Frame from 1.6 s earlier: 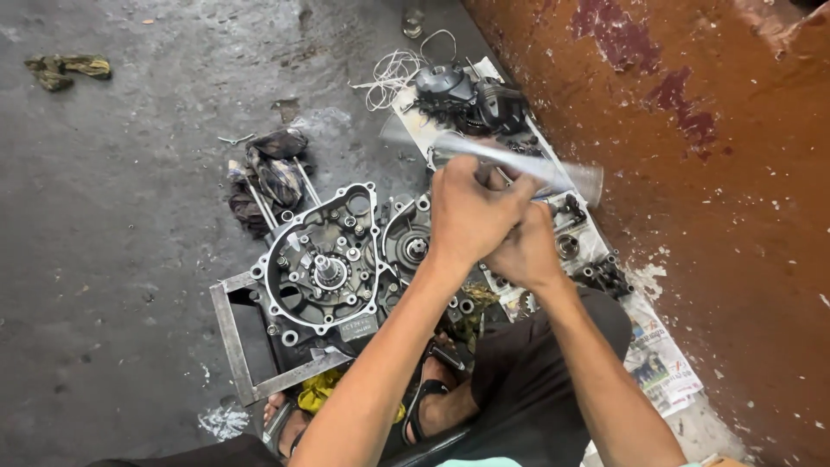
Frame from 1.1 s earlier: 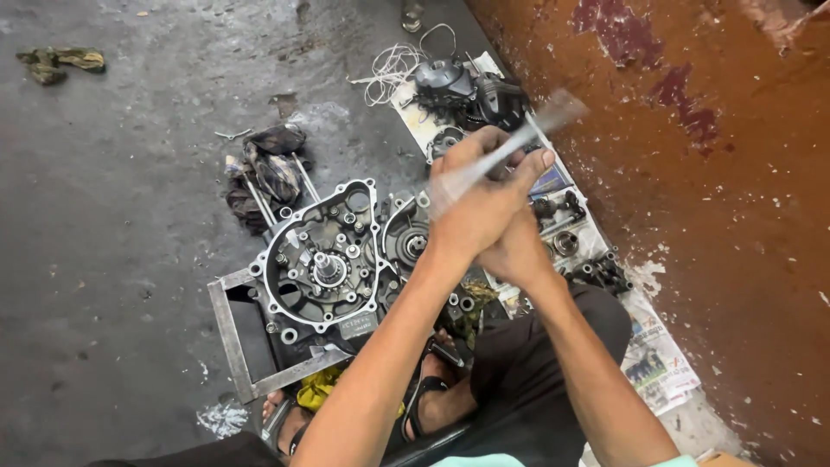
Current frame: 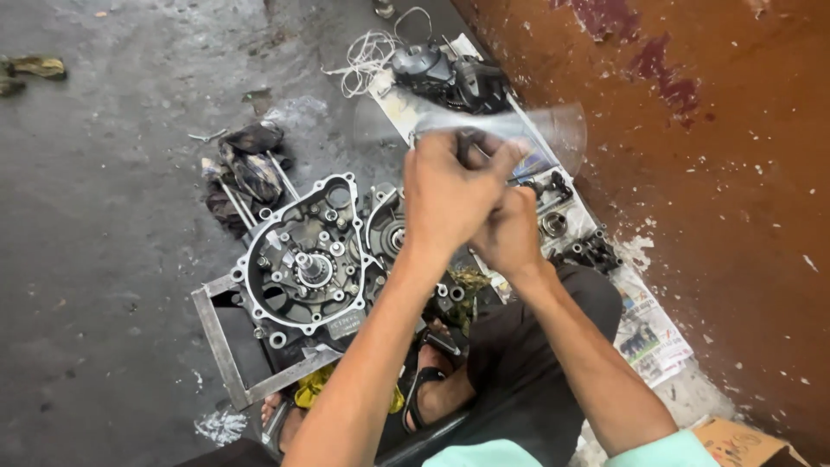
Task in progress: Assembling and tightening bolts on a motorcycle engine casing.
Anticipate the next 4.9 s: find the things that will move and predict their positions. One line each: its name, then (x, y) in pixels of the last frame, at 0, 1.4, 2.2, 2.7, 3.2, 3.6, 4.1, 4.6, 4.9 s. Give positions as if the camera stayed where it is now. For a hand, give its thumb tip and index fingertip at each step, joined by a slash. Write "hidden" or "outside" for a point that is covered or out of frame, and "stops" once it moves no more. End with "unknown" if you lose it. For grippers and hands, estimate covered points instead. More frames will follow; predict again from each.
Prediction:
steel T-handle socket wrench: (472, 126) (475, 151) (485, 147) (438, 196) (441, 210) (472, 211) (486, 203) (462, 214) (488, 213)
left hand: (510, 149)/(488, 154) (513, 153)/(485, 164) (498, 124)/(455, 95) (459, 201)/(367, 137) (455, 224)/(366, 160) (507, 286)/(479, 226) (498, 233)/(478, 220) (480, 228)/(456, 220) (487, 237)/(465, 227)
right hand: (463, 214)/(460, 208) (460, 235)/(454, 221) (456, 234)/(457, 222) (431, 302)/(424, 267) (431, 301)/(421, 258) (473, 270)/(463, 252) (441, 282)/(447, 249) (451, 306)/(444, 274) (440, 282)/(441, 249)

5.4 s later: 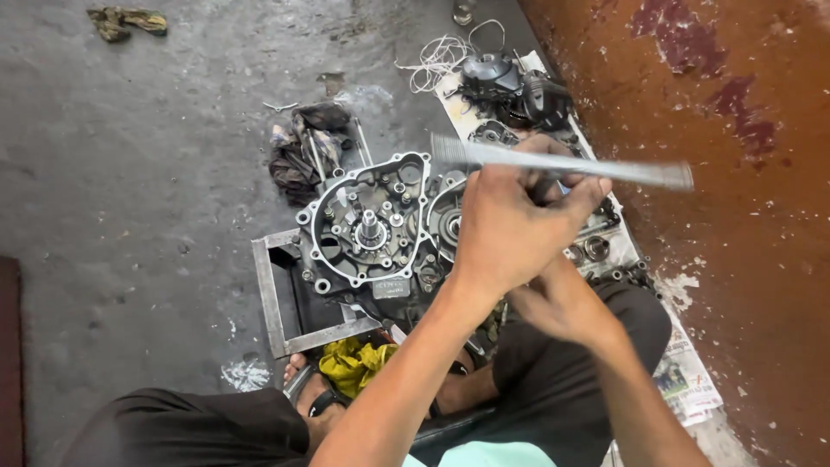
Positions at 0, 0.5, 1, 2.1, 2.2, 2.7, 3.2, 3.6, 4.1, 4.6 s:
steel T-handle socket wrench: (560, 163) (577, 182) (588, 181) (571, 232) (574, 235) (554, 234) (444, 250) (470, 271) (488, 240) (350, 248)
left hand: (598, 191)/(573, 184) (607, 191)/(577, 184) (612, 199)/(584, 189) (621, 253)/(630, 210) (631, 249)/(631, 217) (567, 214)/(517, 150) (435, 231)/(391, 200) (463, 252)/(424, 217) (459, 247)/(428, 203) (285, 244)/(262, 204)
right hand: (511, 275)/(509, 234) (521, 283)/(511, 256) (516, 274)/(519, 256) (473, 282)/(469, 264) (476, 288)/(468, 274) (483, 318)/(472, 313) (433, 319)/(429, 288) (422, 311)/(430, 264) (430, 312)/(426, 261) (356, 325)/(342, 280)

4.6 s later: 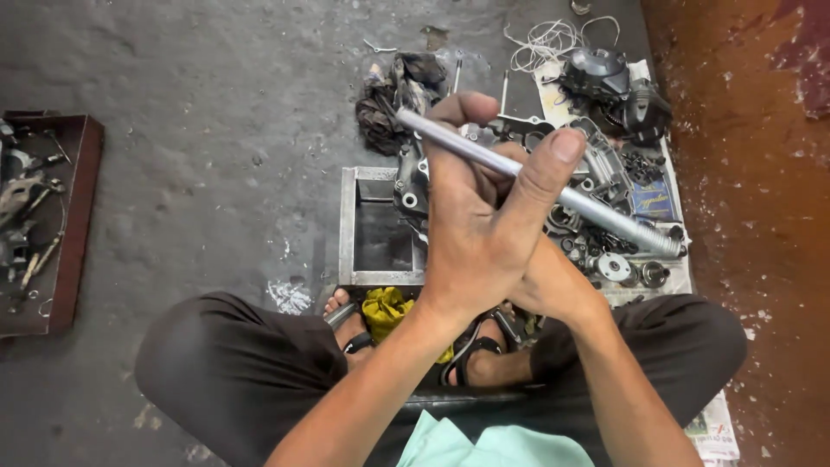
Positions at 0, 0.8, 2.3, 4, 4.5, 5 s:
steel T-handle socket wrench: (534, 180) (546, 204) (532, 204) (526, 253) (514, 242) (518, 209)
left hand: (563, 139)/(500, 102) (606, 205)/(564, 203) (516, 185)/(515, 152) (534, 170)/(555, 211) (521, 188)/(535, 224) (521, 157)/(536, 193)
right hand: (476, 264)/(472, 217) (496, 265)/(495, 232) (488, 251)/(478, 218) (460, 244)/(479, 245) (459, 240)/(466, 216) (465, 230)/(456, 225)

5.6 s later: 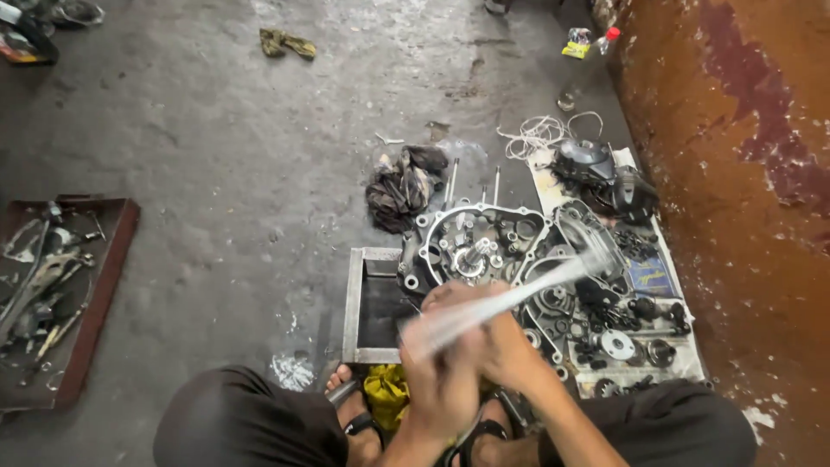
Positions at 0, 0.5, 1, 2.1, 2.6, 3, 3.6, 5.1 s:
steel T-handle socket wrench: (508, 300) (484, 276) (498, 268) (526, 274) (510, 238) (457, 213) (487, 223) (476, 207)
left hand: (474, 259)/(498, 264) (476, 243)/(500, 278) (483, 244)/(501, 259) (488, 249)/(457, 231) (479, 236)/(434, 188) (433, 213)/(380, 176) (491, 234)/(475, 210) (489, 235)/(472, 219)
right hand: (454, 331)/(452, 315) (449, 319)/(453, 281) (457, 333)/(453, 319) (468, 324)/(464, 293) (474, 331)/(456, 302) (423, 297)/(412, 260) (434, 281)/(445, 246) (426, 285)/(426, 249)

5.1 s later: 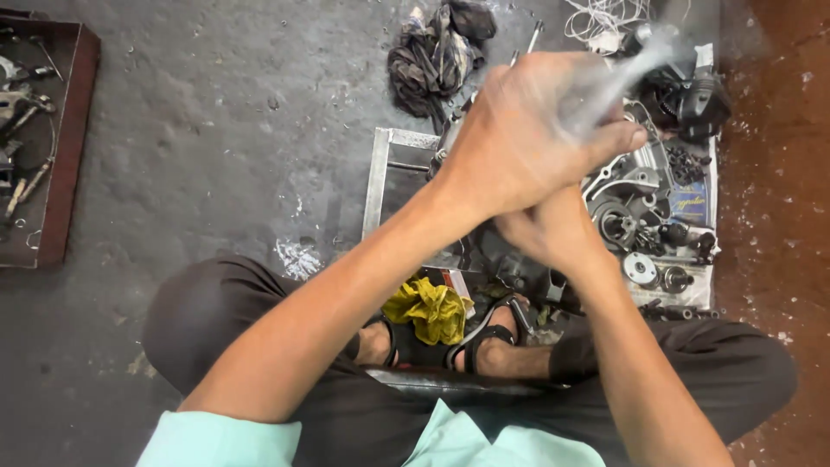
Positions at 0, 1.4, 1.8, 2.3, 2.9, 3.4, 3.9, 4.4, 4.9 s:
steel T-handle socket wrench: (610, 88) (613, 16) outside outside outside outside outside outside outside
left hand: (634, 135)/(604, 107) (618, 48)/outside outside (593, 33)/outside outside (602, 7)/outside (601, 5)/outside outside outside
right hand: (496, 194)/(505, 145) (488, 172)/(490, 112) (460, 112)/(454, 90) (463, 140)/(481, 71) (492, 106)/(499, 104) (480, 125)/(482, 91) (486, 125)/(485, 112) (471, 127)/(488, 78) (484, 126)/(492, 71)

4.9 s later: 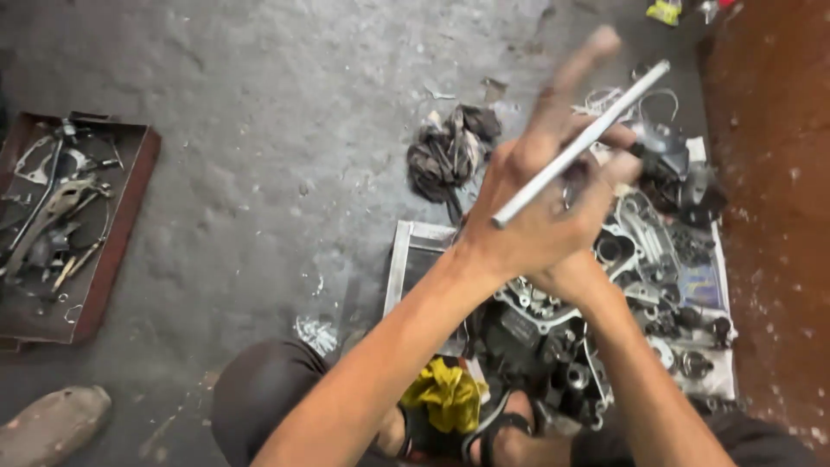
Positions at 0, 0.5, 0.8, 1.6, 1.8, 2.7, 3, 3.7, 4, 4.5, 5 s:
steel T-handle socket wrench: (582, 143) (597, 74) (601, 79) (628, 71) (606, 82) (621, 90) (612, 92) (579, 73) (710, 69) (692, 115) (709, 83)
left hand: (622, 134)/(611, 69) (570, 120)/(580, 72) (584, 117)/(572, 84) (597, 117)/(593, 82) (597, 116)/(579, 87) (601, 104)/(588, 87) (601, 111)/(587, 78) (603, 51)/(627, 31) (704, 100)/(696, 79) (702, 140)/(714, 104) (682, 119)/(688, 65)
right hand: (502, 235)/(508, 189) (522, 187)/(517, 168) (510, 169)/(524, 145) (510, 198)/(547, 127) (525, 174)/(558, 130) (516, 199)/(532, 159) (502, 177)/(544, 128) (490, 187)/(489, 154) (577, 199)/(588, 150) (575, 204)/(589, 166) (581, 180)/(600, 140)

